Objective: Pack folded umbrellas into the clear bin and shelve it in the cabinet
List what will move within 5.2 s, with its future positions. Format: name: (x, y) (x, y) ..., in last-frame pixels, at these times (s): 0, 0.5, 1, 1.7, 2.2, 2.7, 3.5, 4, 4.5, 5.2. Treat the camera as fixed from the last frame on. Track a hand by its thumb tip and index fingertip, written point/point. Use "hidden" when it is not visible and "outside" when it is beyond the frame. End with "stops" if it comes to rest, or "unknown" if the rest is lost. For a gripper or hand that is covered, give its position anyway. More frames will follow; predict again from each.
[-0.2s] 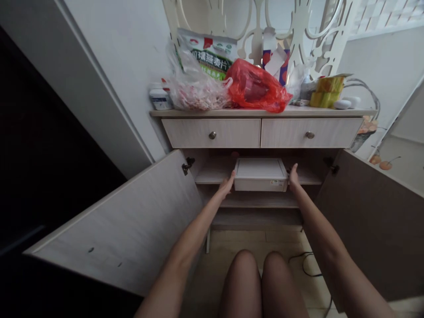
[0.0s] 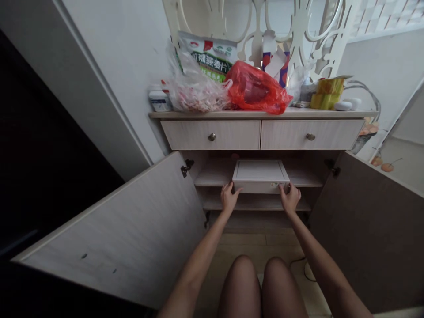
white plastic drawer case: (260, 176) (259, 166) stops
left cabinet door: (132, 234) (132, 234) (132, 234) (132, 234) (132, 234) (165, 232) (221, 195) (221, 192) (220, 192) (219, 200)
right cabinet door: (371, 231) (371, 231) (371, 231) (371, 231) (371, 231) (353, 227) (298, 193) (299, 191) (299, 191) (305, 203)
left hand: (240, 186)/(233, 180) (241, 172)/(240, 172) (240, 167)/(240, 167) (239, 173)/(238, 171) unknown
right hand: (283, 182)/(288, 181) (277, 169)/(282, 170) (276, 164)/(279, 165) (277, 165)/(283, 162) unknown

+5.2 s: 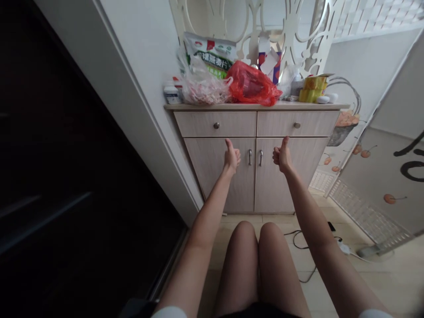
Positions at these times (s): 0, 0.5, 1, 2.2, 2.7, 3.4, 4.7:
left hand: (226, 140)/(235, 157) (235, 147)/(241, 163) (239, 149)/(242, 164) (235, 180)/(237, 183) (235, 180)/(237, 185) (249, 162)/(252, 162) (249, 166)/(250, 166)
right hand: (287, 137)/(279, 154) (277, 148)/(275, 163) unknown

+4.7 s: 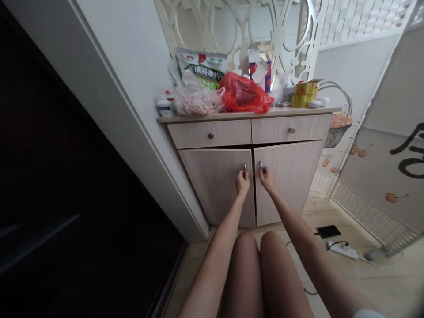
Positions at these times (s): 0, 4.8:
left cabinet door: (221, 187) (148, 224)
right cabinet door: (286, 182) (343, 204)
left hand: (247, 175)/(248, 175) (219, 168)/(218, 163)

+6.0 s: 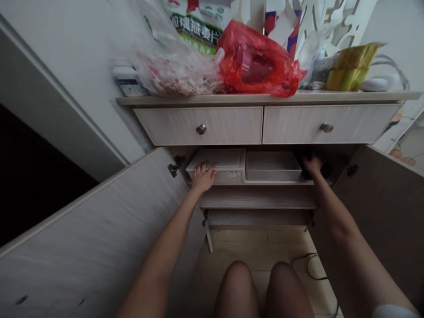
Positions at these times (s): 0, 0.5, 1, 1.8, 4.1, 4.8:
left cabinet door: (116, 246) (116, 246) (141, 238) (217, 194) (213, 203) (213, 210)
right cabinet door: (378, 230) (378, 230) (355, 219) (310, 199) (314, 206) (316, 209)
left hand: (215, 172)/(215, 165) (169, 221)/(152, 202) outside/(61, 276) (254, 185)/(255, 185) unknown

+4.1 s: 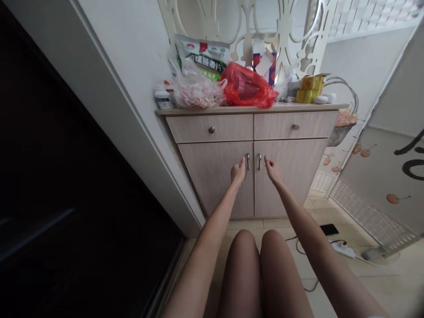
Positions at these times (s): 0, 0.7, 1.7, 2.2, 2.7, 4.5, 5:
clear plastic bin: (263, 159) (263, 159) (263, 159) (263, 159) (263, 159) (260, 217) (263, 218)
left cabinet door: (219, 180) (219, 186) (164, 210) (153, 208) stops
right cabinet door: (288, 178) (291, 182) (351, 202) (356, 197) stops
blue patterned folded umbrella: hidden hidden hidden hidden hidden (287, 158) (279, 174)
right hand: (265, 156)/(266, 167) (269, 179)/(268, 179) (389, 221)/(393, 232) (331, 185)/(328, 181) (281, 163)/(280, 163) (288, 164)/(289, 161) (292, 183)/(291, 178)

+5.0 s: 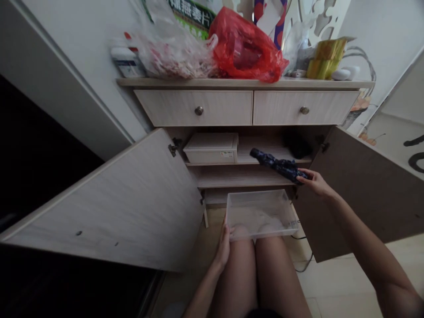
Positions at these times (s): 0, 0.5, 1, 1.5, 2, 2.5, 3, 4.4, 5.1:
blue patterned folded umbrella: (280, 166) (261, 203) (259, 203) (260, 201) (260, 199) (260, 197) (256, 204) (256, 203) (259, 207)
black plaid folded umbrella: (294, 146) (294, 146) (294, 146) (296, 145) (290, 149) (266, 208) (258, 219) (258, 217) (259, 225)
navy folded umbrella: (304, 145) (304, 145) (304, 145) (304, 145) (304, 145) (304, 145) (304, 145) (286, 155) (271, 229)
right hand: (295, 178)/(293, 171) (280, 205)/(274, 201) (278, 179)/(276, 176) (294, 155)/(298, 151) (297, 161)/(300, 161) (291, 209)/(288, 203) (282, 218)/(278, 210) (291, 160)/(296, 157) (287, 226)/(278, 218)

